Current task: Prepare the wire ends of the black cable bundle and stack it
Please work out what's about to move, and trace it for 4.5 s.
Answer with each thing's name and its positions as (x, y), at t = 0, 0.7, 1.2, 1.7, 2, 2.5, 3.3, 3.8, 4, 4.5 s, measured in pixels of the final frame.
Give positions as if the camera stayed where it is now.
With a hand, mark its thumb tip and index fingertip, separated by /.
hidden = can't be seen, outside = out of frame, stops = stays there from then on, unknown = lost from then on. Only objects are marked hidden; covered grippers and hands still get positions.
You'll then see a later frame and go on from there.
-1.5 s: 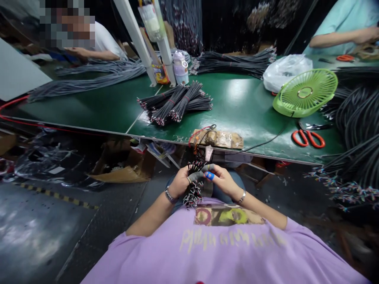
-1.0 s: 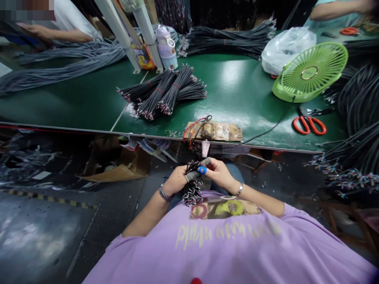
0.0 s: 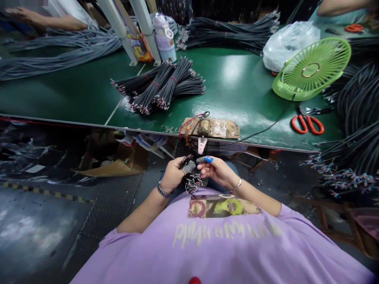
black cable bundle with stripped wire ends: (191, 176) (191, 176) (187, 177) (186, 176) (186, 176) (186, 175) (188, 177) (187, 175) (188, 176) (181, 171)
left hand: (196, 166)/(193, 167) (197, 167)/(193, 168) (198, 166)/(193, 171) (198, 167)/(192, 173) (199, 166)/(192, 173) (199, 166)/(192, 173) (196, 166)/(192, 167) (194, 164)/(192, 164) (196, 167)/(192, 168) (191, 160)/(190, 161)
right hand: (204, 159)/(201, 162) (203, 161)/(202, 162) (203, 160)/(202, 163) (201, 166)/(200, 164) (203, 162)/(201, 162) (201, 164)/(201, 162) (197, 171)/(201, 174) (198, 161)/(200, 162) (197, 166)/(199, 167) (210, 143)/(206, 153)

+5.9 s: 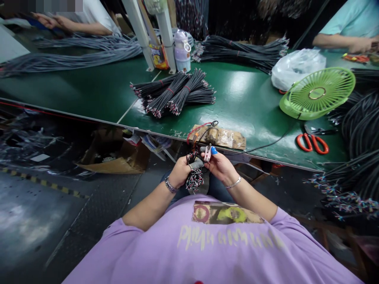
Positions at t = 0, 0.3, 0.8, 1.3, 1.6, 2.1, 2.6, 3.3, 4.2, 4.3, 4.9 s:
black cable bundle with stripped wire ends: (194, 174) (191, 174) (192, 173) (195, 177) (195, 183) (195, 181) (195, 181) (194, 181) (191, 183) (187, 180) (193, 172)
left hand: (205, 164)/(201, 165) (203, 164)/(200, 168) (205, 162)/(200, 168) (203, 168)/(199, 171) (205, 179)/(205, 176) (204, 174)/(199, 174) (204, 172)/(199, 172) (203, 171)/(198, 173) (203, 174)/(198, 173) (200, 170)/(197, 170) (202, 162)/(199, 162)
right hand: (211, 146)/(205, 150) (211, 146)/(205, 150) (213, 146)/(204, 152) (211, 160)/(206, 166) (203, 170)/(203, 167) (204, 171)/(204, 168) (210, 166)/(207, 167) (209, 167)/(206, 167) (206, 167)/(207, 169) (210, 159)/(209, 163) (214, 144)/(205, 151)

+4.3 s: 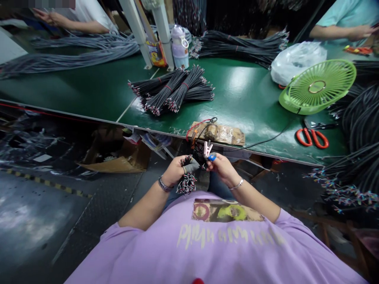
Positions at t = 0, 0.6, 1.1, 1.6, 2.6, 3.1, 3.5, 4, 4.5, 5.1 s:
black cable bundle with stripped wire ends: (187, 177) (192, 169) (194, 171) (194, 174) (197, 179) (197, 179) (197, 179) (196, 179) (192, 170) (195, 172)
left hand: (199, 166)/(197, 166) (201, 159)/(198, 159) (203, 160)/(200, 160) (202, 166)/(198, 168) (198, 169)/(197, 168) (197, 169)/(196, 169) (198, 169)/(196, 169) (203, 172)/(201, 169) (203, 162)/(200, 159) (206, 165)/(202, 161)
right hand: (209, 155)/(209, 160) (213, 141)/(204, 148) (216, 140)/(205, 148) (207, 159)/(205, 164) (208, 160)/(205, 162) (207, 165)/(205, 164) (205, 167)/(204, 163) (207, 160)/(207, 163) (214, 143)/(205, 151) (215, 141)/(205, 148)

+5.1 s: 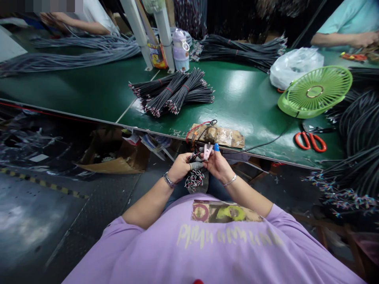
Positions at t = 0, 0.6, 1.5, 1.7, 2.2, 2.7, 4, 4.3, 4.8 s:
black cable bundle with stripped wire ends: (195, 174) (194, 182) (197, 180) (197, 180) (196, 180) (195, 180) (194, 179) (194, 179) (192, 184)
left hand: (205, 167)/(202, 163) (206, 176)/(203, 176) (204, 171)/(198, 169) (204, 171)/(197, 170) (204, 171)/(198, 170) (204, 172)/(198, 170) (204, 171)/(199, 170) (202, 168)/(199, 165) (201, 175)/(199, 175)
right hand: (215, 143)/(204, 150) (204, 169)/(203, 166) (209, 162)/(206, 164) (209, 162)/(206, 165) (208, 164)/(206, 165) (208, 165)/(206, 165) (207, 168)/(206, 167) (205, 168)/(204, 165) (202, 172)/(206, 173)

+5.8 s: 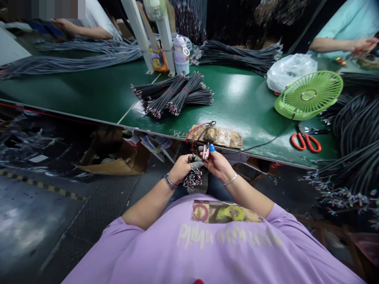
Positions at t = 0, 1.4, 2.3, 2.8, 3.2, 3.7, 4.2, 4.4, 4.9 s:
black cable bundle with stripped wire ends: (193, 173) (191, 180) stops
left hand: (206, 164)/(201, 164) (203, 171)/(197, 170) (203, 171)/(197, 171) (203, 176)/(199, 174) (201, 171)/(196, 170) stops
right hand: (212, 142)/(203, 150) (203, 168)/(202, 167) (206, 167)/(205, 167) (202, 170)/(203, 170) (205, 168)/(203, 167) (204, 164)/(204, 166) (205, 164)/(204, 168) (204, 165)/(204, 168) (205, 168)/(204, 168)

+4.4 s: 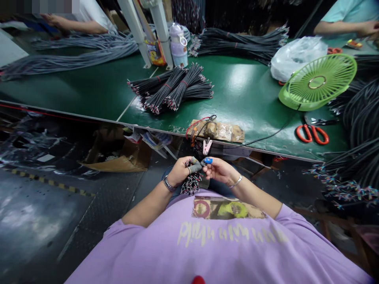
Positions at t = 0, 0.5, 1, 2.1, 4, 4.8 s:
black cable bundle with stripped wire ends: (191, 177) (191, 178) (193, 178) (193, 169) (190, 174) (192, 184)
left hand: (203, 168)/(199, 167) (203, 167)/(199, 166) (203, 167)/(199, 164) (204, 158)/(200, 156) (200, 161)/(204, 165) (200, 173)/(197, 170)
right hand: (205, 161)/(205, 163) (206, 163)/(205, 164) (204, 166)/(205, 165) (210, 137)/(203, 144) (188, 184)/(190, 181) (198, 168)/(200, 167)

